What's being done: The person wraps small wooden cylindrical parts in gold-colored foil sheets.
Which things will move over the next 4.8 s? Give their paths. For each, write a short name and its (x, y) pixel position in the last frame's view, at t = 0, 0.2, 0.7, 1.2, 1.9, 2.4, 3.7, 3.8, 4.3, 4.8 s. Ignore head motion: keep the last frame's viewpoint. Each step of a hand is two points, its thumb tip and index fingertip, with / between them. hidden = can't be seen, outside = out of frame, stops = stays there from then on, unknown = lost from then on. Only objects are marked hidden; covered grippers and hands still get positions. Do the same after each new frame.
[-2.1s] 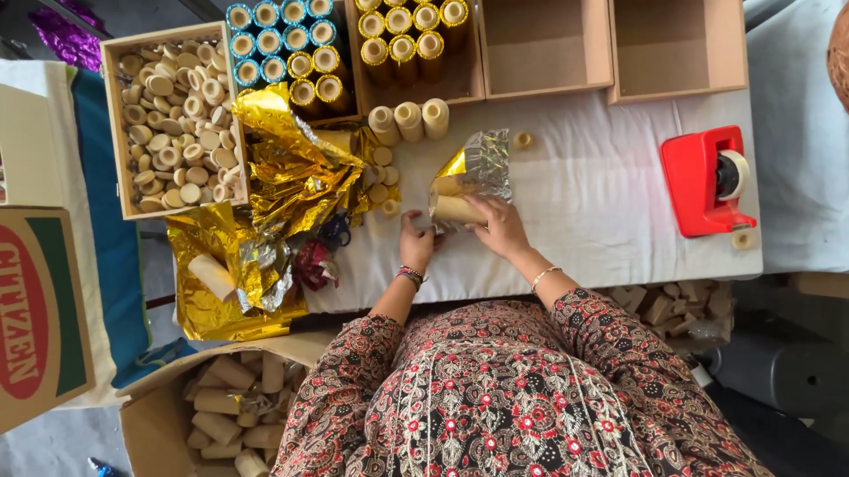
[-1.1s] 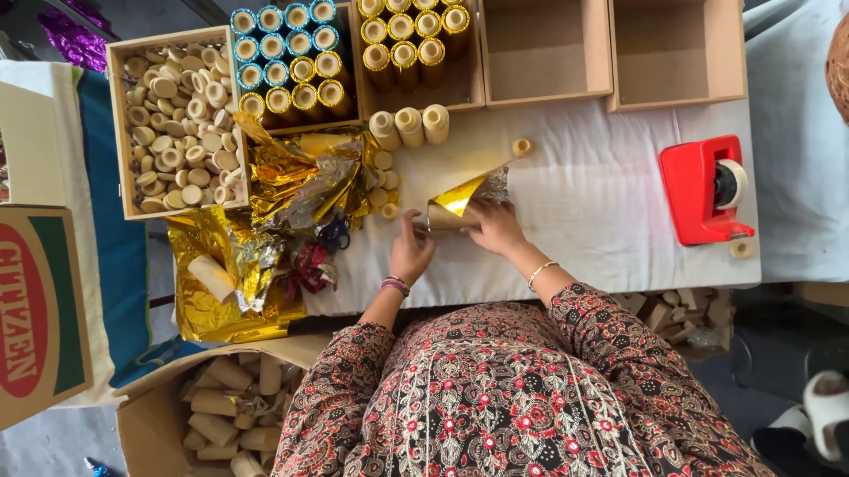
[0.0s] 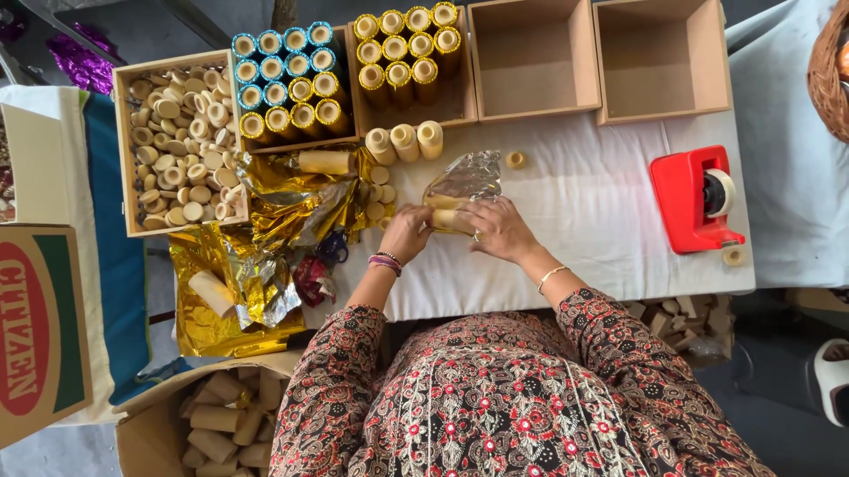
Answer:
gold foil sheet: (468, 182) (469, 183) (462, 198) (459, 209) (455, 207) (454, 199) (454, 191) (455, 186) (463, 206) (458, 198)
left hand: (431, 228)/(429, 224) (430, 232)/(427, 231) (430, 233)/(427, 223) (428, 230)/(433, 213) (426, 224)/(430, 207) (423, 210)/(428, 201) (424, 213)/(431, 204) (424, 214)/(430, 204) (424, 209)/(430, 202) (415, 195)/(417, 194)
right hand: (468, 254)/(458, 212) (467, 257)/(458, 215) (465, 247)/(459, 211) (497, 219)/(499, 204) (451, 226)/(458, 207) (449, 218)/(455, 200) (452, 223)/(449, 203) (453, 223)/(455, 194) (460, 253)/(453, 227) (454, 219)/(436, 205)

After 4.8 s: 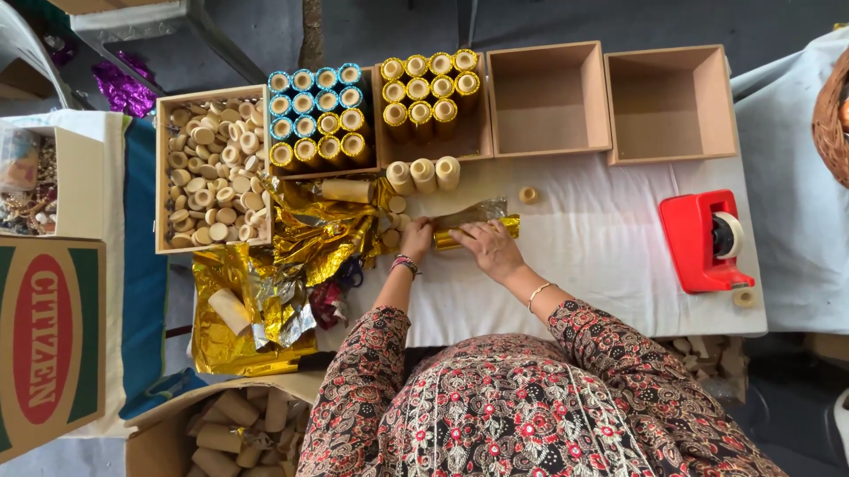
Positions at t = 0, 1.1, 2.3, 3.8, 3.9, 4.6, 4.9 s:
gold foil sheet: (472, 225) (469, 209) (459, 198) (519, 200) (523, 202) (507, 214) (510, 206)
left hand: (430, 223)/(432, 222) (444, 230)/(427, 200) (443, 232)/(434, 207) (452, 284)/(459, 276) (433, 325)/(442, 319) (417, 455)/(418, 454) (415, 421)/(414, 424)
right hand: (469, 243)/(453, 230) (467, 234)/(455, 214) (465, 205)/(460, 187) (503, 240)/(505, 221) (506, 240)/(512, 220) (504, 253)/(504, 222) (508, 244)/(512, 218)

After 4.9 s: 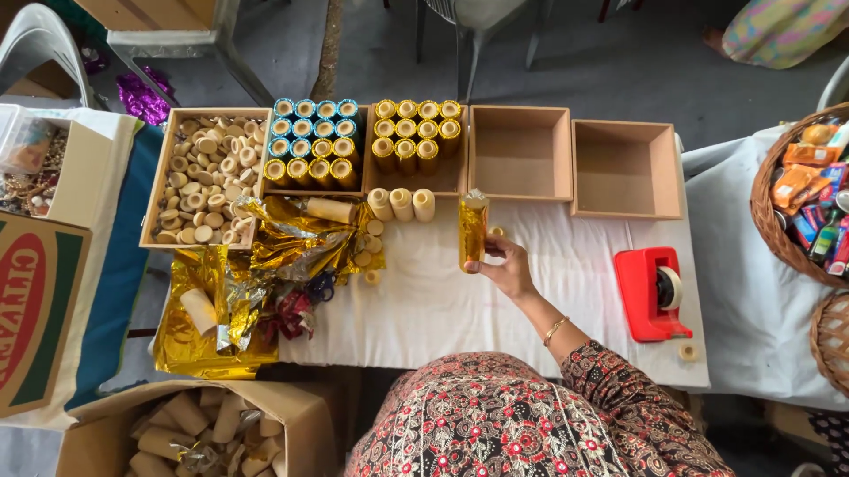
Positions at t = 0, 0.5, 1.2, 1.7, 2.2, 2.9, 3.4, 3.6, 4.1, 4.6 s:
gold foil sheet: (472, 232) (454, 243) (447, 256) (447, 253) (450, 251) (463, 229) (468, 247) (491, 254) (500, 253) (478, 245)
left hand: (364, 444)/(363, 448) (445, 259)/(439, 236) (438, 251)/(442, 246) (440, 247)/(439, 245) (447, 249)/(442, 244) (449, 259)/(437, 231) (440, 257)/(440, 232) (464, 247)/(473, 228) (486, 246)/(493, 237) (451, 258)/(450, 242)
right hand: (467, 266)/(473, 243) (457, 280)/(462, 248) (456, 283)/(459, 245) (452, 277)/(453, 247) (452, 273)/(456, 247) (453, 249)/(466, 224) (461, 266)/(473, 232) (482, 272)/(494, 245) (489, 270)/(503, 246) (472, 258)/(484, 235)

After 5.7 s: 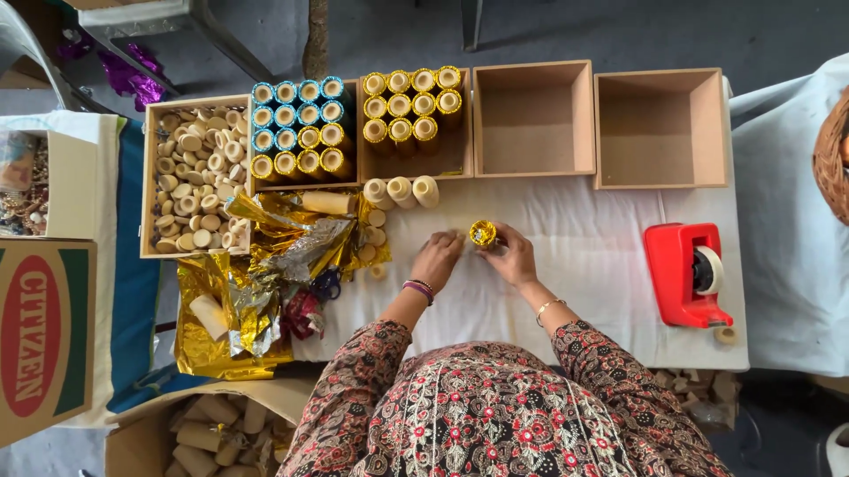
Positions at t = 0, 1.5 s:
small wooden cap: (458, 236) (489, 236)
left hand: (457, 254)/(459, 235) (492, 249)/(486, 225)

